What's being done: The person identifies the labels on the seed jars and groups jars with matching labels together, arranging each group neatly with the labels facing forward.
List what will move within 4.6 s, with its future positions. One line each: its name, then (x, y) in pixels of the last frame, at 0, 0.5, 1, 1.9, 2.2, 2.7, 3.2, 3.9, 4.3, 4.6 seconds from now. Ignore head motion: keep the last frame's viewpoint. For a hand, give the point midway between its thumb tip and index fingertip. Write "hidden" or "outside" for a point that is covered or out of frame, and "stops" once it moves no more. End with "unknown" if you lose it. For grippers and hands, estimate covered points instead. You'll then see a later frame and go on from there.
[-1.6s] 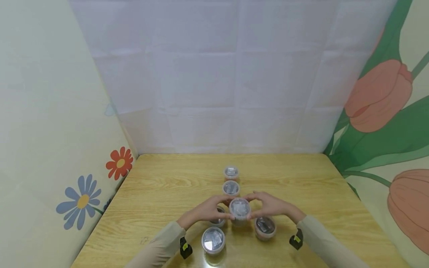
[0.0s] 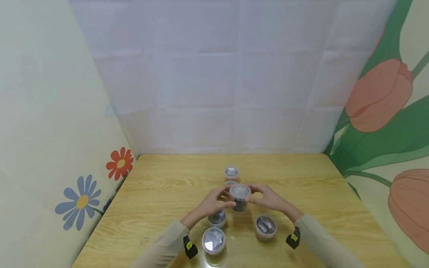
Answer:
left hand: (228, 195) (229, 193) (228, 191) (229, 187) stops

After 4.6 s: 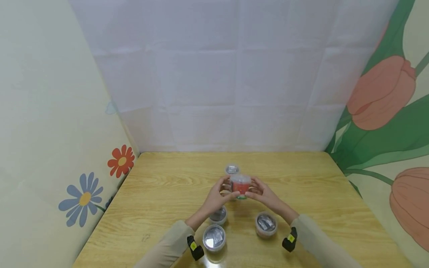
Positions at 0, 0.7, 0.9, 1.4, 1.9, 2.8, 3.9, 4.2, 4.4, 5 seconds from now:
clear lidded seed jar with red label: (241, 187) (238, 186) (238, 186) (238, 185) (237, 184) (237, 183) (240, 174) (242, 172) (242, 171) (244, 169)
left hand: (227, 184) (227, 183) (227, 183) (225, 181) (226, 181) (225, 178) (230, 169) (231, 168) (232, 167) (234, 166)
right hand: (238, 185) (237, 187) (237, 186) (237, 186) (236, 186) (239, 180) (242, 170) (243, 168) stops

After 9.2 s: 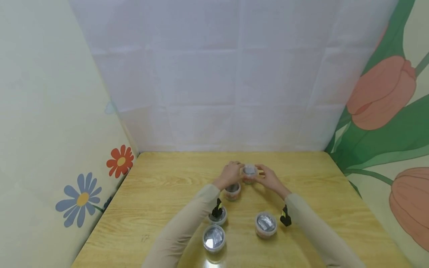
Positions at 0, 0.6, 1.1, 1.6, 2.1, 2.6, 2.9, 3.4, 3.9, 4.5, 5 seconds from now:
left hand: (239, 170) (237, 169) (238, 170) (239, 172) (239, 175) (239, 177) (239, 179) (242, 183) (243, 186) (244, 190) (244, 194)
right hand: (247, 171) (249, 172) (249, 172) (250, 174) (250, 177) (250, 179) (251, 180) (251, 182) (249, 185) (250, 188) (250, 191)

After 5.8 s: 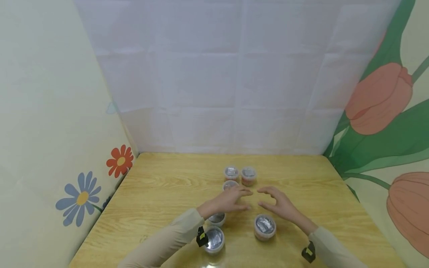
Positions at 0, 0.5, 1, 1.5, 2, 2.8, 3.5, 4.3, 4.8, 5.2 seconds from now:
clear lidded seed jar with red label: (264, 227) (264, 227) (264, 227) (264, 227) (264, 227) (264, 227) (264, 227) (265, 227) (264, 223) (262, 217)
left hand: (244, 200) (246, 203) (247, 206) (248, 209) (249, 211) (251, 214) (253, 220) (254, 223) (255, 220) (255, 213)
right hand: (251, 197) (253, 199) (253, 201) (254, 203) (255, 206) (256, 210) (256, 217) (256, 225) (255, 219) (255, 212)

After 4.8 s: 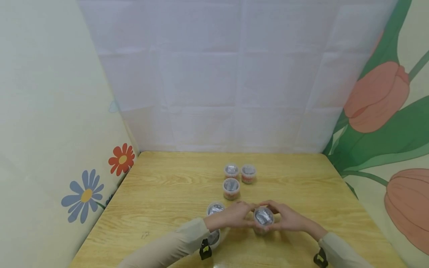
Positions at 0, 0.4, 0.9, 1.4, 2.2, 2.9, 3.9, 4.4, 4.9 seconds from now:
clear lidded seed jar with red label: (263, 220) (262, 214) (260, 211) (258, 208) (256, 202) (256, 200) (253, 194) (251, 189) (250, 189)
left hand: (254, 216) (255, 209) (253, 208) (251, 203) (248, 196) (244, 194) (241, 186) (240, 182) (239, 182)
right hand: (254, 215) (255, 208) (254, 206) (254, 202) (252, 197) (254, 196) (252, 190) (250, 185) (248, 184)

